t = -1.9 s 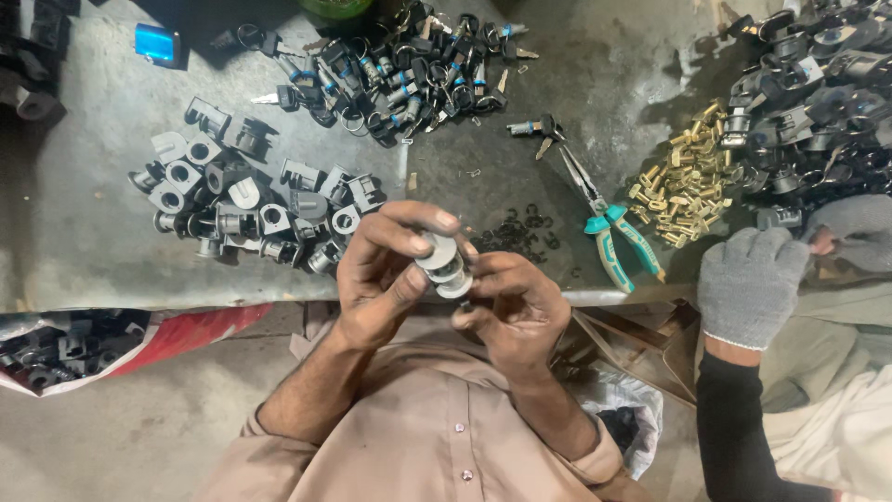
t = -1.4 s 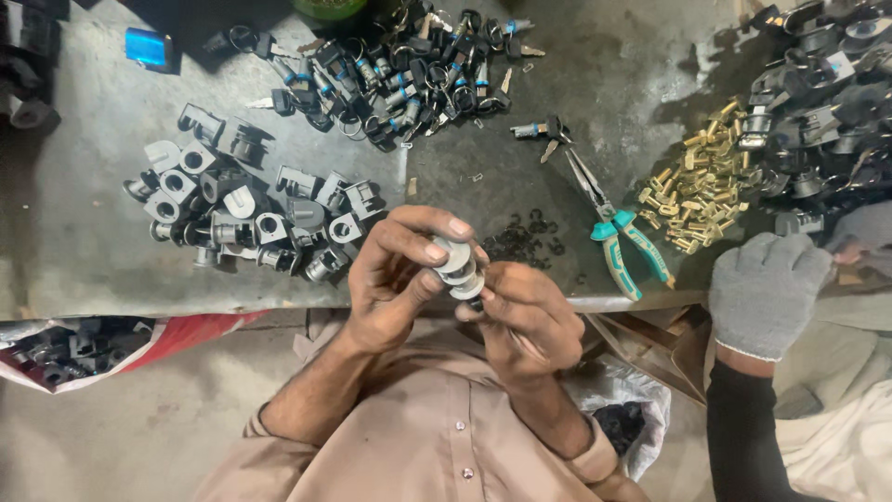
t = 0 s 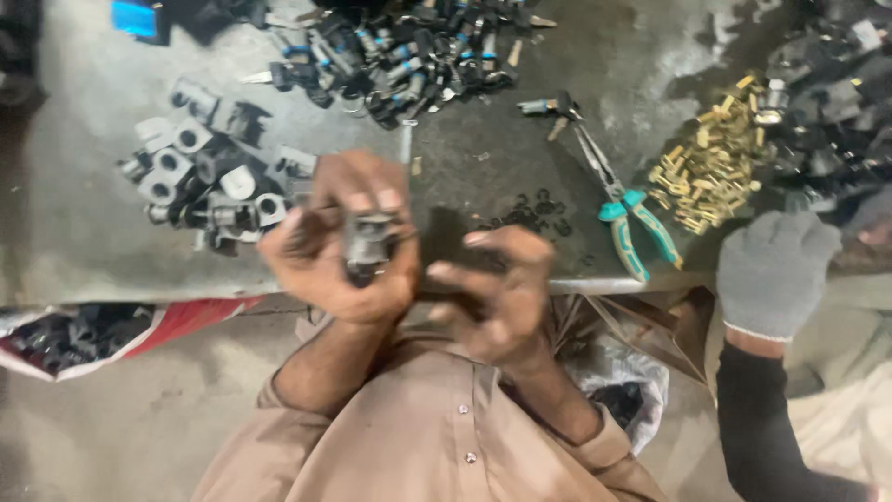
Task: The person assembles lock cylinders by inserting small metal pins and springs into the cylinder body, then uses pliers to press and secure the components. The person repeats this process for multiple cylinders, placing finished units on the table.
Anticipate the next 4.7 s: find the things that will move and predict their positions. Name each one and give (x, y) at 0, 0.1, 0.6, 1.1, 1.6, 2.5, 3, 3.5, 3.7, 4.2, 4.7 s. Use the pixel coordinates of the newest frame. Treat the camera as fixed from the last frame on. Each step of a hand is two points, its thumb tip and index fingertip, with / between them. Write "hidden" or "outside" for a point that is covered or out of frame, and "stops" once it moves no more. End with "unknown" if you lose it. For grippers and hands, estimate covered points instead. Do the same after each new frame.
grey metal lock cylinder assembly with key: (367, 244) (335, 245) (409, 281) (402, 271) (403, 267) (442, 267) (406, 238) (404, 224) (429, 236) (470, 263) (441, 309)
teal-handled needle-nose pliers: (619, 201) (619, 201) (619, 201) (619, 201) (619, 201) (619, 201) (619, 201) (630, 198) (640, 206) (589, 324) (554, 305)
small black retaining clip: hidden hidden hidden hidden (526, 232) (469, 255) (423, 221) (412, 206) hidden hidden hidden
left hand: (279, 221)/(355, 222) (257, 217)/(329, 221) (368, 250)/(414, 266) (362, 236)/(411, 256) (363, 233)/(411, 252) (409, 240)/(458, 249) (347, 216)/(409, 214) (348, 191)/(400, 195) (372, 197)/(430, 206) (398, 210)/(488, 243) (360, 259)/(461, 306)
right hand: (428, 310)/(447, 266) (510, 247)/(532, 224) (540, 240)/(541, 221) (518, 229)/(518, 210) (530, 239)/(533, 223) (474, 273)/(523, 297) (432, 315)/(448, 292) (621, 247)/(656, 231) (654, 242)/(673, 235) (640, 370)/(585, 337) (568, 351)/(560, 318)

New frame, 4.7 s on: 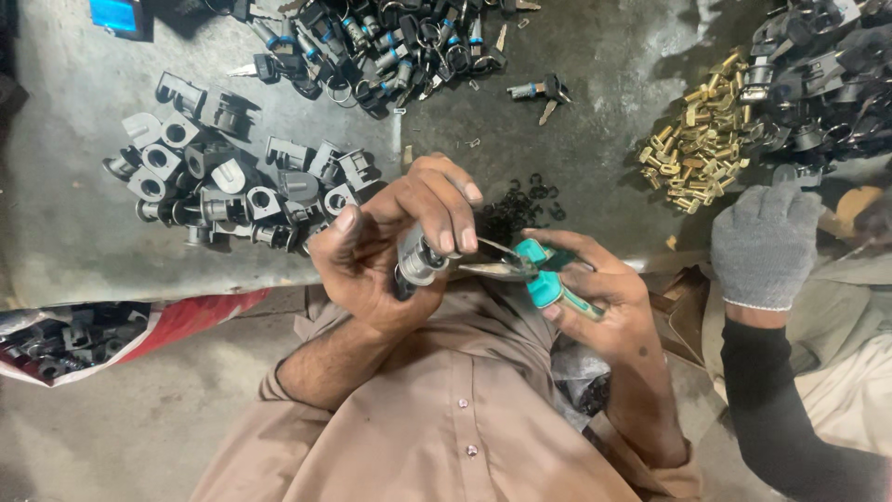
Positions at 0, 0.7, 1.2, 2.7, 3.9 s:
grey metal lock cylinder assembly with key: (420, 259) (446, 270) (461, 280) (454, 211) (531, 233)
teal-handled needle-nose pliers: (532, 271) (552, 280) (561, 289) (649, 142) (667, 139)
left hand: (345, 214)/(438, 258) (388, 231)/(472, 273) (411, 240)/(488, 287) (387, 167)/(467, 197) (528, 245)/(542, 191)
right hand: (544, 308)/(536, 279) (560, 322)/(553, 286) (566, 329)/(578, 253) (622, 195)/(673, 140) (565, 272)/(554, 246)

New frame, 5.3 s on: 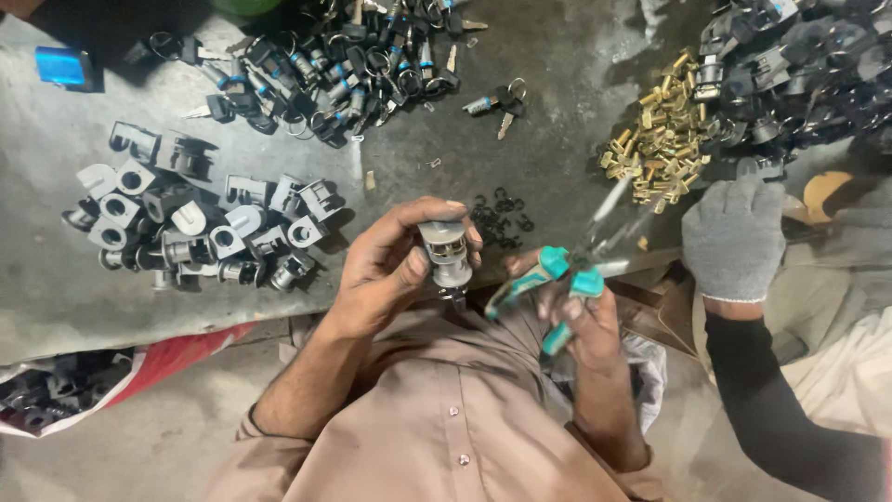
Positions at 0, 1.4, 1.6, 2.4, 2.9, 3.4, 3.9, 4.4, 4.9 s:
grey metal lock cylinder assembly with key: (446, 254) (429, 299) (436, 296) (403, 282) (419, 283) (435, 302) (444, 303) (348, 237) (476, 230)
teal-handled needle-nose pliers: (576, 268) (610, 305) (619, 307) (593, 286) (611, 304) (605, 337) (600, 334) (600, 227) (596, 180)
left hand: (420, 261)/(456, 212) (404, 305)/(448, 260) (413, 300)/(455, 258) (381, 297)/(409, 245) (410, 322)/(416, 253) (442, 329)/(442, 270) (455, 320)/(455, 273) (346, 246)/(337, 216) (460, 242)/(462, 193)
right hand: (570, 302)/(545, 284) (659, 322)/(663, 305) (677, 322)/(673, 305) (642, 313)/(642, 286) (648, 346)/(667, 311) (633, 383)/(670, 349) (645, 367)/(689, 356) (581, 260)/(603, 243) (512, 294)/(532, 251)

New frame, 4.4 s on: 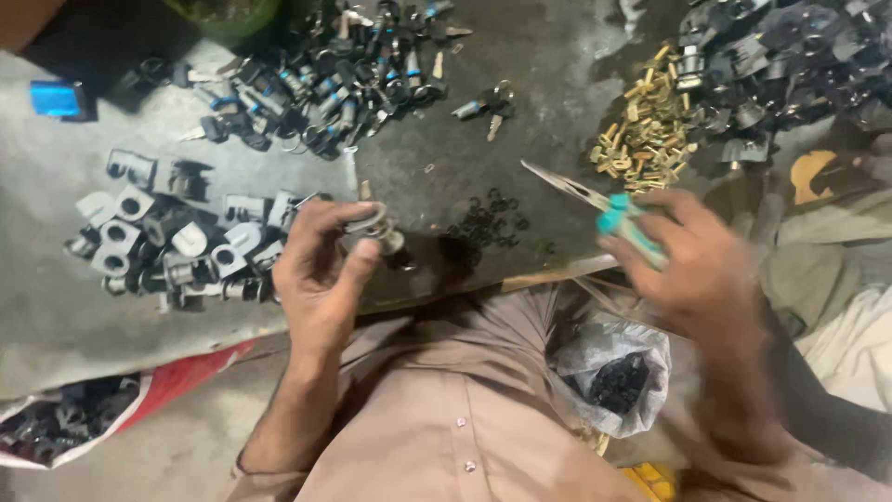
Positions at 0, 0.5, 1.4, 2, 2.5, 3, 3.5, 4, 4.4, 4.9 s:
grey metal lock cylinder assembly with key: (376, 234) (499, 219) (478, 231) (473, 230) (462, 225) (442, 276) (446, 291) (443, 277) (449, 271) (444, 270)
teal-handled needle-nose pliers: (610, 211) (603, 166) (603, 166) (602, 163) (643, 212) (603, 255) (619, 280) (616, 264) (608, 264) (612, 252)
left hand: (375, 243)/(365, 215) (485, 231)/(482, 185) (471, 250)/(464, 209) (449, 239)/(470, 194) (437, 233)/(460, 190) (414, 283)/(443, 235) (417, 294)/(448, 247) (420, 282)/(449, 239) (439, 278)/(449, 233) (422, 267)/(447, 230)
right hand: (598, 242)/(617, 224) (538, 277)/(553, 236) (483, 258)/(503, 239) (594, 205)/(626, 186) (666, 238)/(611, 218) (619, 279)/(624, 255) (660, 316)/(677, 287) (665, 305)/(679, 267) (664, 305)/(668, 266) (659, 289)/(676, 253)

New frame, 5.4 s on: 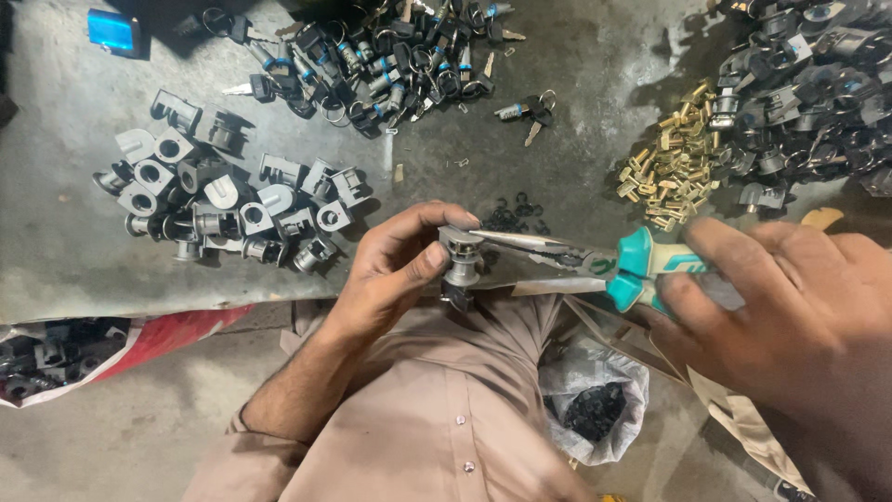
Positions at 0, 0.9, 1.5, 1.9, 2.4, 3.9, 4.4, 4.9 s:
grey metal lock cylinder assembly with key: (461, 257) (477, 251) (460, 253) (466, 254) (474, 268) (501, 237) (503, 267) (501, 244)
teal-handled needle-nose pliers: (622, 268) (604, 263) (598, 256) (601, 266) (610, 281) (638, 184) stops
left hand: (440, 254)/(467, 226) (452, 240)/(484, 216) (435, 242)/(469, 217) (443, 240)/(476, 218) (452, 255)/(485, 235) (496, 258)/(493, 201) (487, 276)/(505, 225) (494, 263)/(500, 207)
right hand: (670, 318)/(688, 281) (603, 276)/(624, 261) (614, 277)/(621, 253) (612, 284)/(636, 261) (615, 287)/(655, 279) (537, 292)/(547, 237) (517, 276)/(488, 293) (529, 269)/(534, 247)

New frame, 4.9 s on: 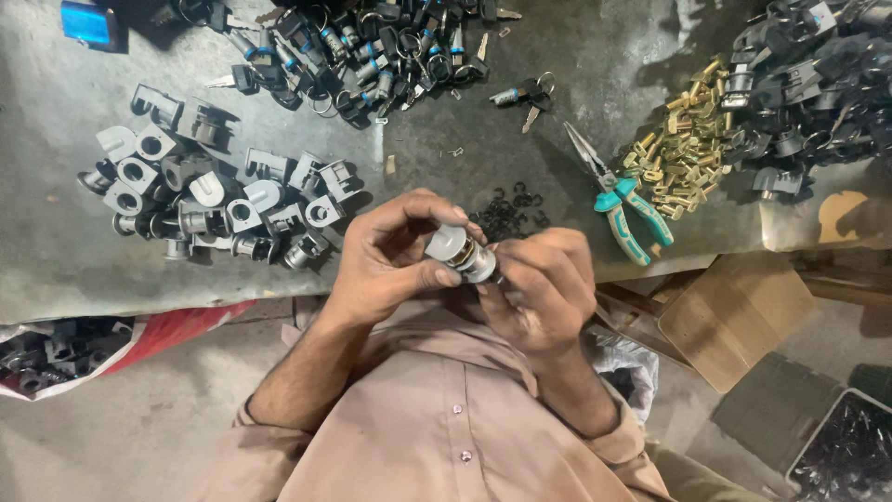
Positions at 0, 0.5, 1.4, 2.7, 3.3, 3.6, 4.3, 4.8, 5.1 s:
grey metal lock cylinder assembly with key: (463, 255) (452, 264) (427, 261) (411, 218) (429, 224) (421, 215) (417, 156) (411, 192) (416, 174)
teal-handled needle-nose pliers: (612, 188) (612, 188) (610, 200) (563, 233) (575, 248) (570, 230) (583, 147) stops
left hand: (453, 276)/(461, 216) (440, 289)/(456, 232) (395, 269)/(433, 215) (381, 216)/(420, 180) (414, 220)/(434, 187) (407, 208)/(423, 175) (395, 167)/(410, 123) (381, 193)/(401, 157) (402, 198)/(401, 144)
right hand: (491, 281)/(500, 256) (460, 288)/(455, 281) (599, 240)/(631, 223) (567, 259)/(591, 239) (627, 277)/(638, 244) (599, 274)/(636, 237) (494, 216)/(521, 178) (425, 224)/(404, 249) (418, 210)/(443, 195)

